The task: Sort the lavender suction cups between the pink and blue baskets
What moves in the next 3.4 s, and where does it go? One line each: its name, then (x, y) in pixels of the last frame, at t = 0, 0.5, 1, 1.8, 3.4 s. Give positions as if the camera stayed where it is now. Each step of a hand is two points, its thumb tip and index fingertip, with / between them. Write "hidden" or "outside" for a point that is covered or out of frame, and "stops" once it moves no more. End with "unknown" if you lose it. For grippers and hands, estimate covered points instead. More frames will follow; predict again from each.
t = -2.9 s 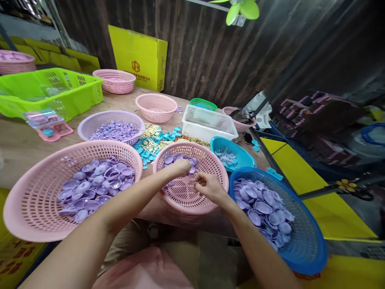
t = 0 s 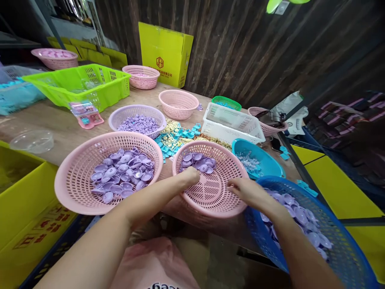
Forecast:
lavender suction cup: hidden hidden (198, 172) (195, 173) (188, 169)

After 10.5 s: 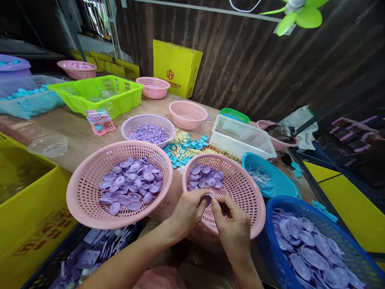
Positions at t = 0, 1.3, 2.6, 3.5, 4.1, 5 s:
lavender suction cup: hidden (234, 199) (226, 220) stops
left hand: (206, 197)/(214, 197) (177, 185)/(185, 175) (186, 194)/(195, 183) (185, 193)/(193, 185) stops
right hand: (214, 200)/(211, 204) (235, 196)/(238, 203) (223, 200)/(220, 198) (187, 201)/(185, 197) (191, 194)/(189, 197) (189, 187)/(187, 184)

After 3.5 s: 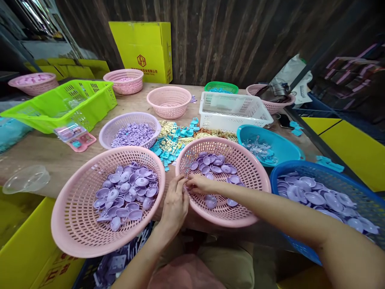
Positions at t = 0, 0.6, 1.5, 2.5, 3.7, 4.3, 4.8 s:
left hand: (183, 190)/(189, 179) (183, 191)/(190, 180) (183, 191)/(190, 181) (184, 195)/(191, 186) (182, 192)/(188, 189) (184, 191)/(190, 185) (191, 170)/(197, 167)
right hand: (190, 193)/(187, 191) (192, 186)/(191, 189) (188, 179)/(187, 177) (180, 163)/(173, 163) (189, 192)/(186, 193) (193, 189)/(193, 190) unknown

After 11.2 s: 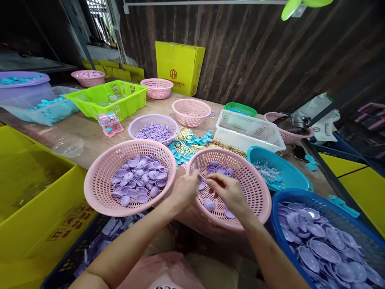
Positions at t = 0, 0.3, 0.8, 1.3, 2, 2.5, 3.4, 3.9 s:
lavender suction cup: hidden hidden hidden hidden (213, 182) (212, 184) (152, 158) hidden
left hand: (194, 177)/(195, 176) (161, 165)/(161, 156) unknown
right hand: (213, 178)/(208, 179) (214, 191)/(210, 191) (210, 192)/(204, 191) (223, 182)/(220, 184) (217, 178)/(216, 182) (217, 179)/(216, 185) (210, 186)/(207, 185) unknown

